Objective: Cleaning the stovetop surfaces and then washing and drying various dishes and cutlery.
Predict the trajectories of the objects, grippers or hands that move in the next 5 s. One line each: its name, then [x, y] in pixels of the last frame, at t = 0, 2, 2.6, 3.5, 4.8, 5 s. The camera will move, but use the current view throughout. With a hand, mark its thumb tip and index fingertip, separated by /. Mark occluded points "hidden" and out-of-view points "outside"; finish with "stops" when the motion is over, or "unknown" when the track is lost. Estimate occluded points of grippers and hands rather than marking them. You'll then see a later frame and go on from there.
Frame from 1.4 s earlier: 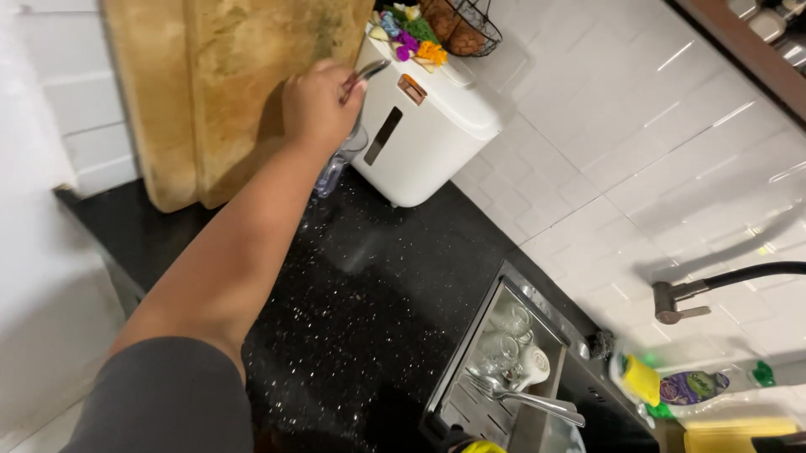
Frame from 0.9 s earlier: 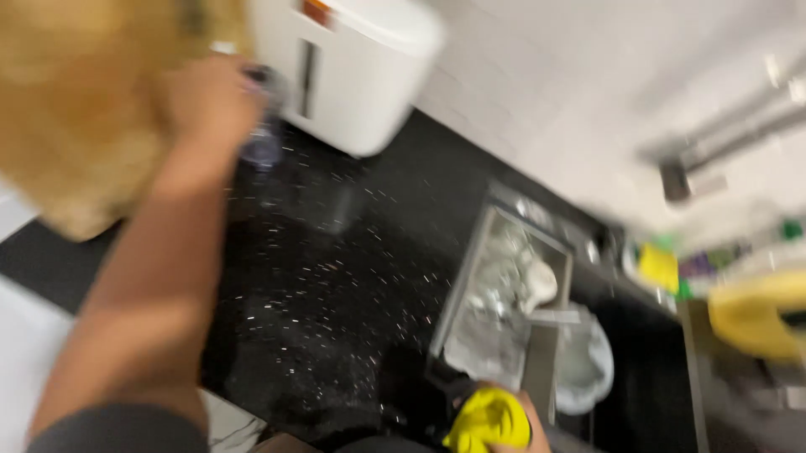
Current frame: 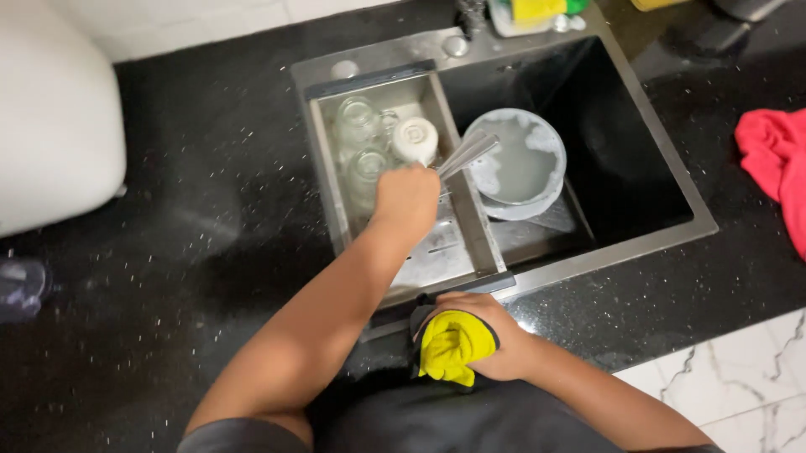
yellow and gray cloth: [451, 345] [673, 303] outside [729, 322] outside outside
metal fork and spoon pair: [451, 162] [566, 317] [786, 338] [736, 353] outside outside
left hand: [420, 195]/[424, 192] [563, 313]/[549, 286] [698, 352]/[692, 339] [651, 357]/[655, 345] outside/[745, 440] outside
right hand: [453, 364]/[434, 322] [664, 302]/[670, 268] [805, 332]/outside [715, 320]/[713, 295] outside outside

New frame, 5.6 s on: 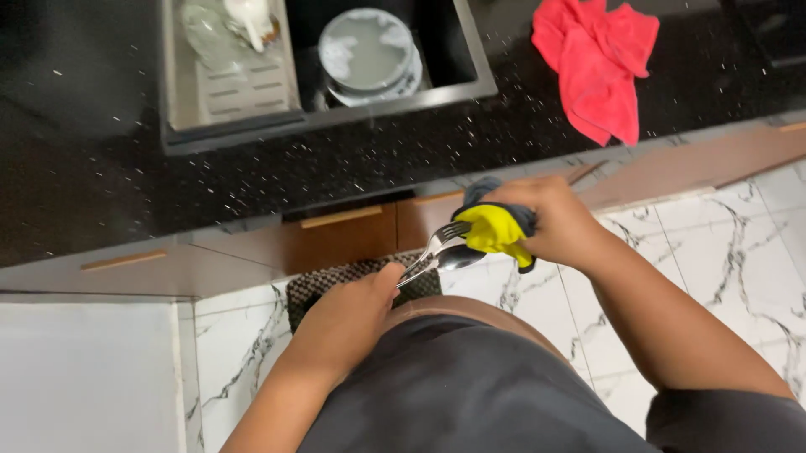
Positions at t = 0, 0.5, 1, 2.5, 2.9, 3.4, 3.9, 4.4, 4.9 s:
yellow and gray cloth: [496, 226] [456, 239] [464, 241] [361, 250] [370, 273] [385, 294] [393, 312] [346, 299] [248, 225]
metal fork and spoon pair: [432, 255] [419, 265] [408, 198] [387, 181] [396, 198] [413, 212] [349, 270] [303, 230] outside
left hand: [391, 296]/[392, 282] [378, 296]/[384, 281] [387, 251]/[390, 235] [348, 249]/[345, 240] [309, 294]/[303, 221] [377, 299]/[366, 295] [355, 316]/[331, 244] [299, 222]/[306, 216] outside
right hand: [506, 241]/[484, 203] [461, 252]/[443, 221] [469, 249]/[464, 187] [359, 225]/[337, 172] [361, 253]/[347, 202] [379, 287]/[349, 233] [376, 311]/[366, 296] [344, 297]/[323, 280] [251, 226]/[217, 205]

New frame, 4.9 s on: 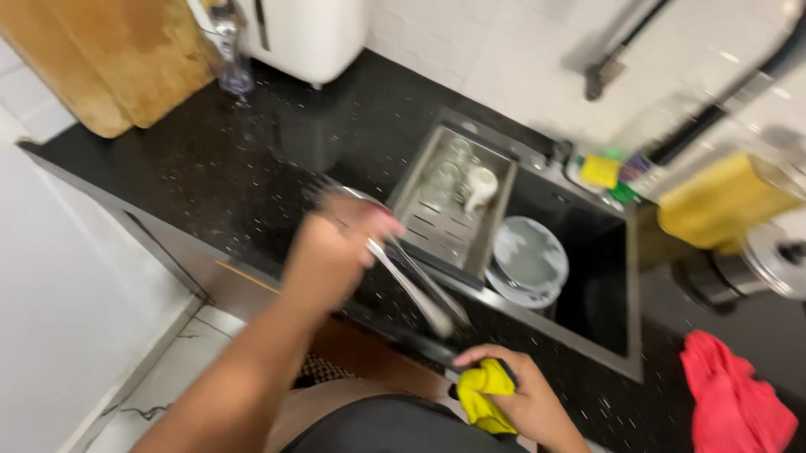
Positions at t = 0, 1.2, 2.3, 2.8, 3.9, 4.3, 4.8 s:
yellow and gray cloth: [485, 394] hidden [395, 246] [398, 263] [437, 205] [424, 218] [430, 217]
metal fork and spoon pair: [390, 258] [128, 133] hidden hidden hidden hidden [242, 22]
clear glass mug: [457, 154] [457, 154] [457, 154] [403, 145] [404, 145] [405, 163] [394, 171]
left hand: [382, 225]/[392, 238] [148, 141]/[138, 141] [337, 188]/[355, 190] [409, 159]/[396, 129] [403, 175]/[400, 141] [395, 201]/[403, 166] [356, 168]/[391, 161]
right hand: [484, 394]/[462, 365] [482, 294]/[475, 289] [422, 237]/[398, 226] [434, 248]/[424, 248] [447, 184]/[434, 175] [432, 200]/[426, 192] [442, 213]/[446, 200]

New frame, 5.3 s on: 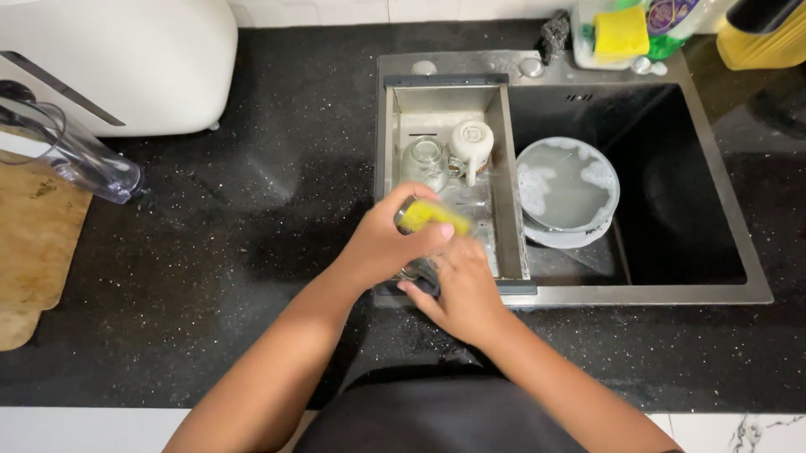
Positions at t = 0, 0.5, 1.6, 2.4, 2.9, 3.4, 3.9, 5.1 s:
yellow and gray cloth: [431, 226] [437, 259] [413, 275] [431, 246] [422, 242] [466, 219] [444, 259] [462, 288]
clear glass mug: [418, 239] [422, 248] [406, 266] [418, 249] [440, 262] [430, 246] [446, 254] [439, 240]
left hand: [447, 235]/[440, 206] [437, 277]/[431, 215] [411, 231]/[423, 238] [409, 223]/[410, 228] [473, 314]/[454, 320] [371, 206]/[372, 199] [412, 214]/[421, 208] [456, 291]/[434, 210]
right hand: [406, 288]/[420, 244] [420, 292]/[425, 251] [401, 308]/[400, 259] [432, 269]/[433, 230] [424, 263]/[419, 254] [494, 274]/[461, 215] [486, 205]/[435, 218] [474, 226]/[439, 232]

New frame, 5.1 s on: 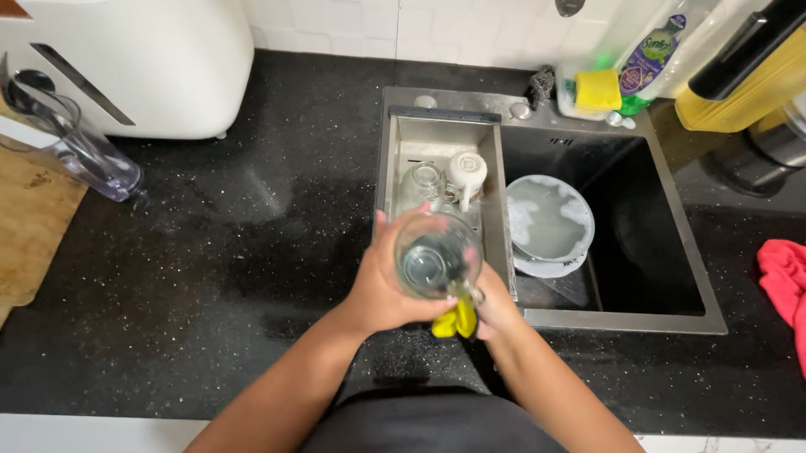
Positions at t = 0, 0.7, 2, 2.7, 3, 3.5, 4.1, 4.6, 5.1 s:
yellow and gray cloth: [453, 308] [458, 250] [435, 255] [431, 261] [426, 259] [429, 280] [435, 314] [456, 307] [486, 277]
clear glass mug: [437, 258] [393, 246] [189, 247] [130, 247] [33, 278] outside [228, 168] stops
left hand: [452, 309]/[438, 227] [412, 280]/[371, 219] [196, 299]/[182, 296] [167, 272]/[186, 266] [85, 301]/[104, 291] [41, 293]/[63, 291] [416, 220]/[420, 199] [453, 197]/[454, 177] [440, 191]/[447, 185]
right hand: [471, 247]/[434, 251] [445, 254]/[451, 255] [431, 261]/[423, 247] [426, 266]/[417, 250] [421, 264]/[412, 250] [424, 284]/[416, 270] [433, 356]/[431, 327] [460, 344]/[455, 309] [477, 313]/[478, 281]

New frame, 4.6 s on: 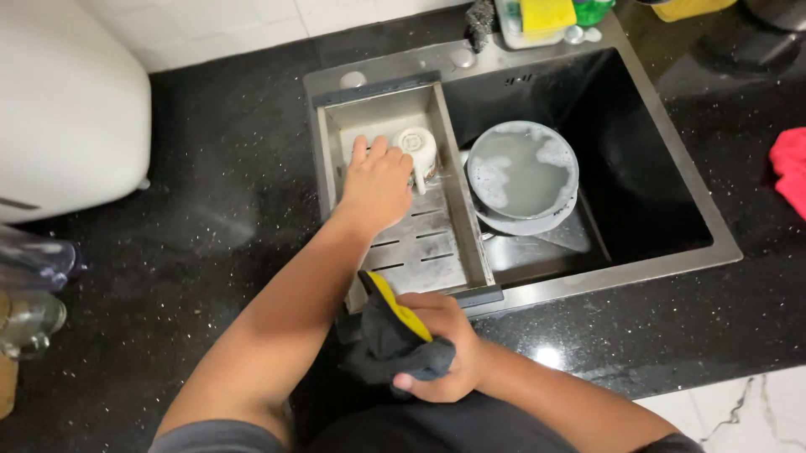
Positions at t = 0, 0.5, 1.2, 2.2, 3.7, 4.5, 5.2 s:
yellow and gray cloth: [397, 337] [425, 299] [641, 240] outside outside outside outside
clear glass mug: [382, 176] [378, 174] [444, 335] hidden outside hidden hidden
left hand: [407, 190]/[404, 167] [388, 189]/[394, 181] [382, 213]/[393, 188] outside outside outside outside
right hand: [402, 379]/[395, 339] [418, 341]/[416, 306] [604, 258]/[705, 154] outside outside outside outside

